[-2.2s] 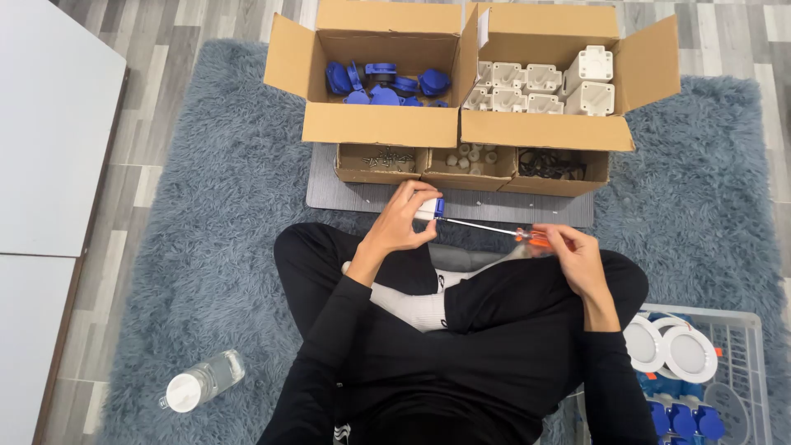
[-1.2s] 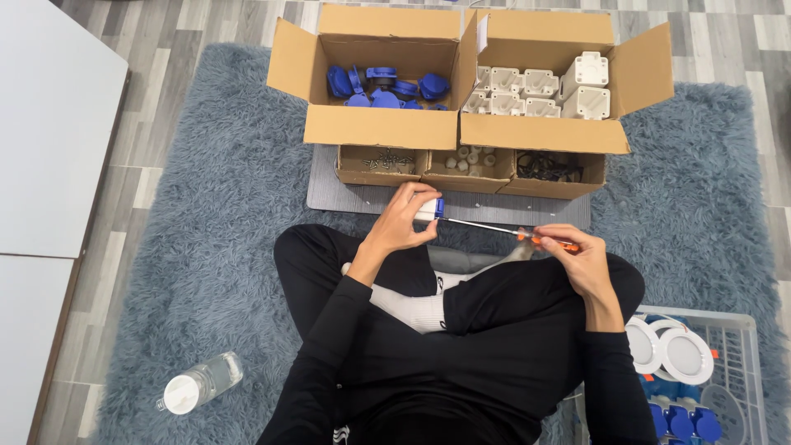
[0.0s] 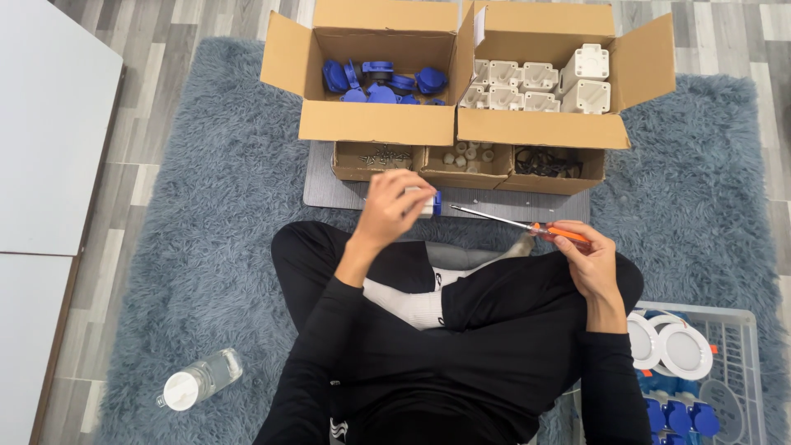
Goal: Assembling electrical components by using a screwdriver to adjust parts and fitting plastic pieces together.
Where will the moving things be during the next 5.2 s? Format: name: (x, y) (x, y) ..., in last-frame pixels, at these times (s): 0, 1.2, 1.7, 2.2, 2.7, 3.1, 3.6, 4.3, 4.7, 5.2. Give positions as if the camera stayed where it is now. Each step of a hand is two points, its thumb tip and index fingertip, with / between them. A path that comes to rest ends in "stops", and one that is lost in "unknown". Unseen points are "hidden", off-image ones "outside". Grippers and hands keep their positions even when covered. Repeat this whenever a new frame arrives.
orange-handled screwdriver: (525, 226) (521, 219) (514, 226) (514, 227) (514, 228) stops
left hand: (429, 195)/(433, 194) (435, 219)/(439, 186) (426, 227)/(439, 211) (442, 220)/(434, 214) (441, 217)/(437, 213) stops
right hand: (555, 237)/(554, 223) (565, 226)/(562, 216) (559, 227)/(554, 221) (555, 227)/(550, 221) (553, 228)/(546, 223) (538, 240)/(540, 225) (545, 228)/(535, 230) (547, 230)/(534, 227) (538, 239)/(540, 225) (539, 240)/(543, 225)

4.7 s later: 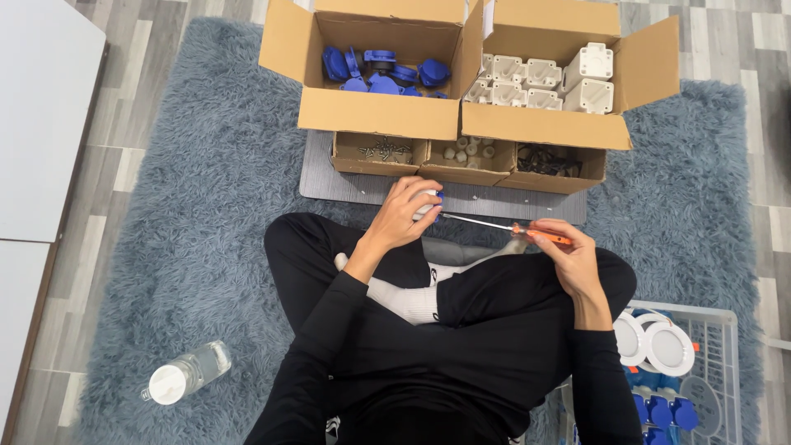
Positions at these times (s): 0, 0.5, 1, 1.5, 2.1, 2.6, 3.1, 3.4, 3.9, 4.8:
right hand: (535, 235)/(536, 222) (536, 237)/(539, 222) (538, 235)/(540, 223) (539, 234)/(541, 220) (537, 236)/(541, 219) (540, 236)/(546, 222) (542, 233)/(545, 216) (548, 222)/(539, 216) (546, 223)/(536, 222) (543, 239)/(545, 228)

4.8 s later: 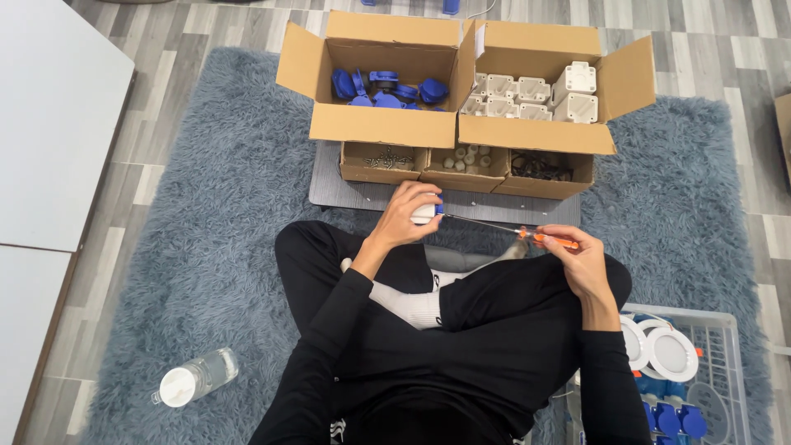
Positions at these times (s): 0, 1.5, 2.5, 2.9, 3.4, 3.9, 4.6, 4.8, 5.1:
orange-handled screwdriver: (515, 231) (520, 231) (525, 226) (524, 222) (526, 221) stops
white socket with blue cap: (426, 210) (415, 197) stops
left hand: (441, 216)/(442, 202) outside/(556, 441) (464, 428)/(564, 426) (444, 419)/(540, 415) (433, 408)/(513, 389) (430, 416)/(516, 401) (502, 335)/(488, 297) (455, 214)/(444, 205) (425, 195)/(428, 194)
right hand: (542, 238)/(544, 228) (556, 242)/(556, 238) (560, 238)/(561, 233) (560, 237)/(559, 229) stops

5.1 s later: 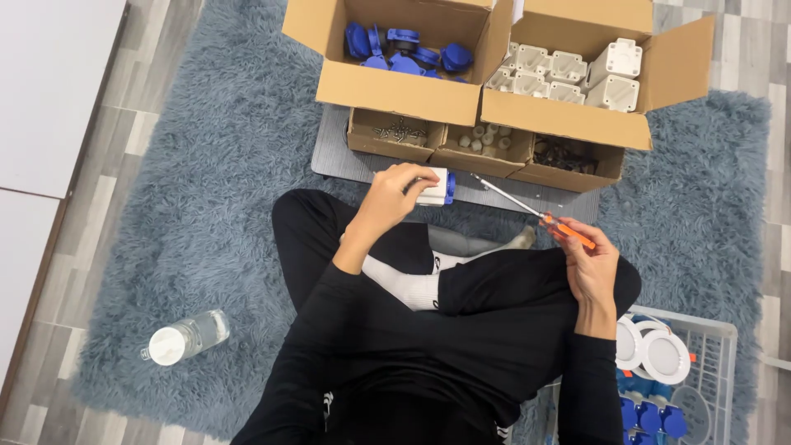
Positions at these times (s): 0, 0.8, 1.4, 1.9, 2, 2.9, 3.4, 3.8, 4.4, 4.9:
orange-handled screwdriver: (538, 214) (530, 218) (525, 223) (525, 225) (525, 226) (520, 227) (518, 229) (518, 231) (527, 234) (531, 231)
left hand: (433, 181)/(436, 180) (447, 203)/(453, 173) (453, 201)/(452, 197) (451, 204)/(452, 198) (451, 204)/(452, 198) (445, 208)/(452, 200) (444, 208)/(452, 202) (445, 208)/(453, 199) (456, 203)/(459, 194) (455, 194)/(458, 191)
right hand: (570, 235)/(572, 224) (578, 230)/(571, 218) (571, 229)/(563, 222) (570, 231)/(561, 223) (569, 229)/(561, 221) (551, 229)/(548, 221) (548, 231)/(544, 224) (551, 230)/(542, 230) (560, 238)/(553, 232) (565, 236)/(557, 230)

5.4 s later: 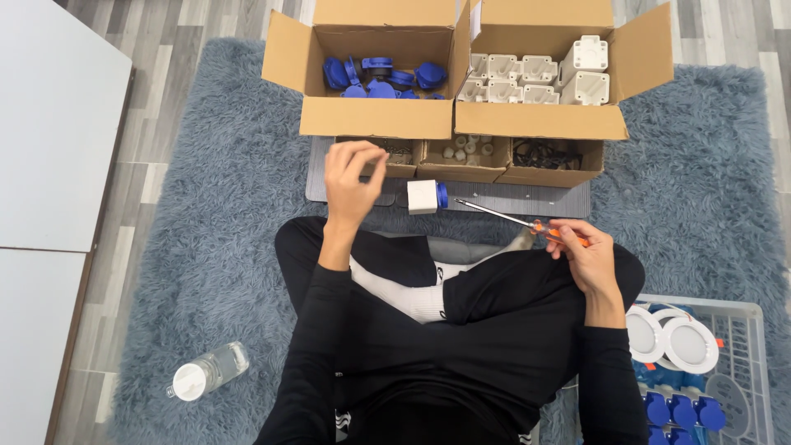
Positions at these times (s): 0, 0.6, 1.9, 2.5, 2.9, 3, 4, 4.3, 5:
left hand: (384, 154)/(385, 154) (437, 212)/(441, 176) (442, 211)/(444, 203) stops
right hand: (563, 226)/(555, 220) (563, 226)/(555, 214) (553, 226)/(547, 217) (553, 215)/(537, 211) (537, 229)/(543, 208) (548, 216)/(534, 214) (537, 234)/(541, 221) (553, 215)/(539, 217) (537, 231)/(544, 210)

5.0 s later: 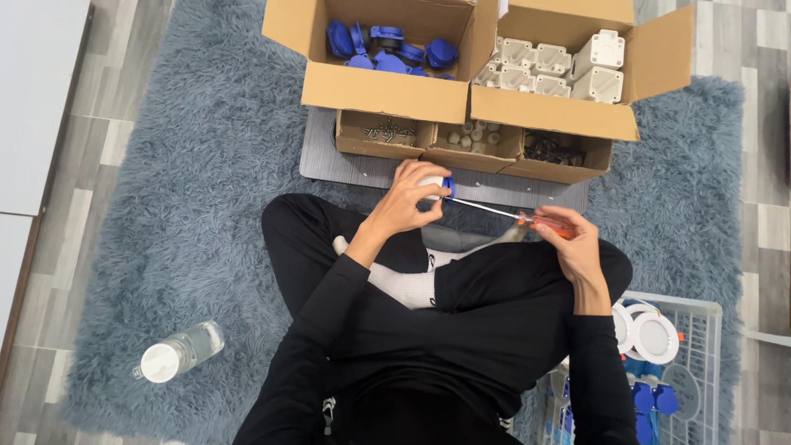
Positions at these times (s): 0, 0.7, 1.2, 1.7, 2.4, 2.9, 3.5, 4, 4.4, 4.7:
orange-handled screwdriver: (515, 216) (519, 218) (516, 249) (470, 273) (472, 282) stops
left hand: (440, 202)/(449, 194) (447, 195)/(453, 188) (416, 155)/(418, 155) (437, 192)/(442, 177) (435, 200)/(446, 191) (439, 198)/(451, 170) (440, 194)/(452, 163) (437, 193)/(447, 162) (441, 188)/(450, 162) (446, 192)/(451, 168)
right hand: (535, 226)/(544, 205) (550, 219)/(544, 218) (543, 250)/(537, 245) (485, 282)/(484, 273) (468, 388)/(463, 376) (439, 341)/(438, 317) (434, 342)/(420, 325) (431, 341)/(430, 337) stops

